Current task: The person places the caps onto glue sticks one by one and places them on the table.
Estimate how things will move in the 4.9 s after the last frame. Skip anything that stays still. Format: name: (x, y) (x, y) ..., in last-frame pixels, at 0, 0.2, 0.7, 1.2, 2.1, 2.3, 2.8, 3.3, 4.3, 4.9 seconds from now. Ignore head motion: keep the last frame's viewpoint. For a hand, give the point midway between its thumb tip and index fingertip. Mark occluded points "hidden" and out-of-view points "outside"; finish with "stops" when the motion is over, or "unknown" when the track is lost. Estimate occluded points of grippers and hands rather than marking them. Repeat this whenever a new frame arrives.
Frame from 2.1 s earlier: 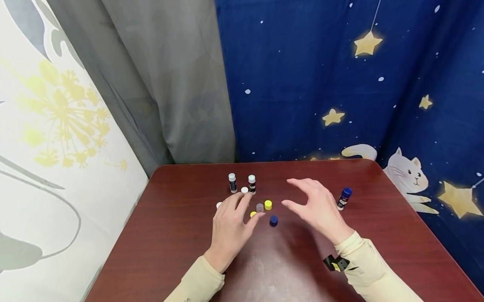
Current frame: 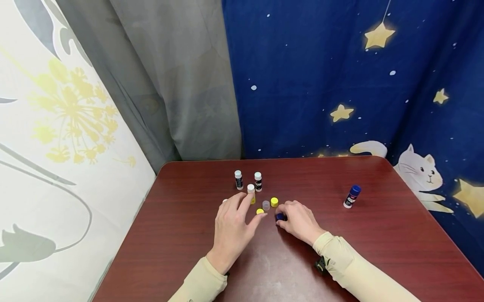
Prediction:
blue glue stick cap: (280, 217) (280, 216) (283, 207) (289, 200) (297, 200) (298, 201) (301, 202) (300, 202) (299, 206) (299, 207)
left hand: (256, 204) (257, 205) (256, 205) (257, 205) (231, 178) (228, 170) (227, 169) (232, 176) (236, 180) (234, 179)
right hand: (273, 220) (273, 219) (275, 209) (282, 201) (290, 202) (291, 202) (294, 202) (292, 203) stops

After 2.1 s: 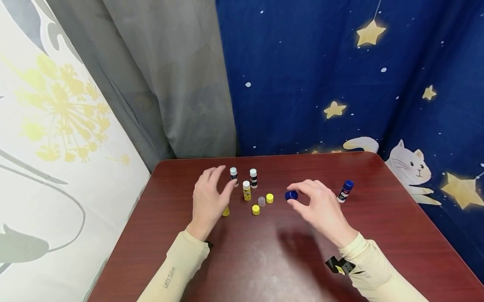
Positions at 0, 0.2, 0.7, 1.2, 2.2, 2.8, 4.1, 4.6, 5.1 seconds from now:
dark blue glue stick: (234, 176) (234, 176) (234, 176) (234, 176) (233, 177) (232, 177) (223, 161) (229, 165) (240, 179)
left hand: (226, 174) (223, 167) (223, 166) (227, 173) (232, 177) (230, 176) (223, 163) (229, 166) (238, 179)

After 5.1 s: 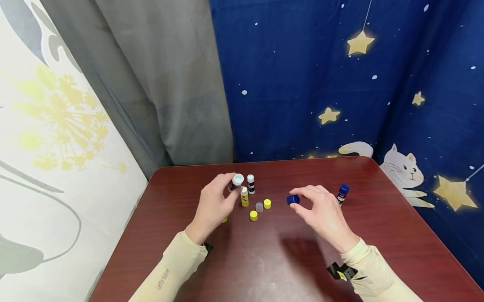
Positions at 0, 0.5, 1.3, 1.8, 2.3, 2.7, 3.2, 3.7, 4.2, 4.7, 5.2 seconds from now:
blue glue stick cap: (293, 200) (294, 200) (292, 196) (286, 195) (280, 198) (275, 201) (273, 204) (271, 205) stops
dark blue glue stick: (236, 183) (245, 198) (252, 203) (253, 205) (254, 206) (256, 208) stops
left hand: (236, 184) (245, 198) (251, 204) (253, 206) (253, 208) stops
right hand: (286, 200) (288, 199) (285, 196) (279, 196) (273, 198) (269, 201) (267, 204) (265, 205) stops

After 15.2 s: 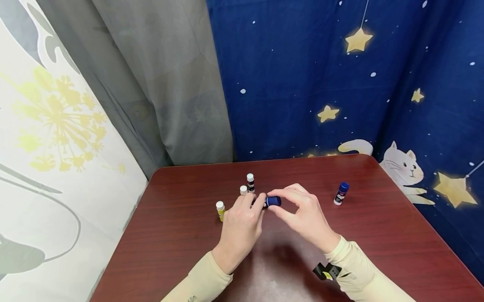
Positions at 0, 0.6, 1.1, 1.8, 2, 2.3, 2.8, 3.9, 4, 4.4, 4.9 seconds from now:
blue glue stick cap: (275, 201) (280, 196) (299, 179) (328, 171) (330, 174) (331, 179) (332, 186) stops
dark blue glue stick: (265, 203) (267, 199) (282, 184) (314, 176) (319, 181) (321, 187) (326, 196) stops
left hand: (260, 201) (261, 200) (260, 203) (261, 208) stops
right hand: (265, 203) (270, 198) (289, 180) (320, 171) (323, 174) (324, 179) (325, 187) (322, 189) (322, 189) (322, 188) (322, 181)

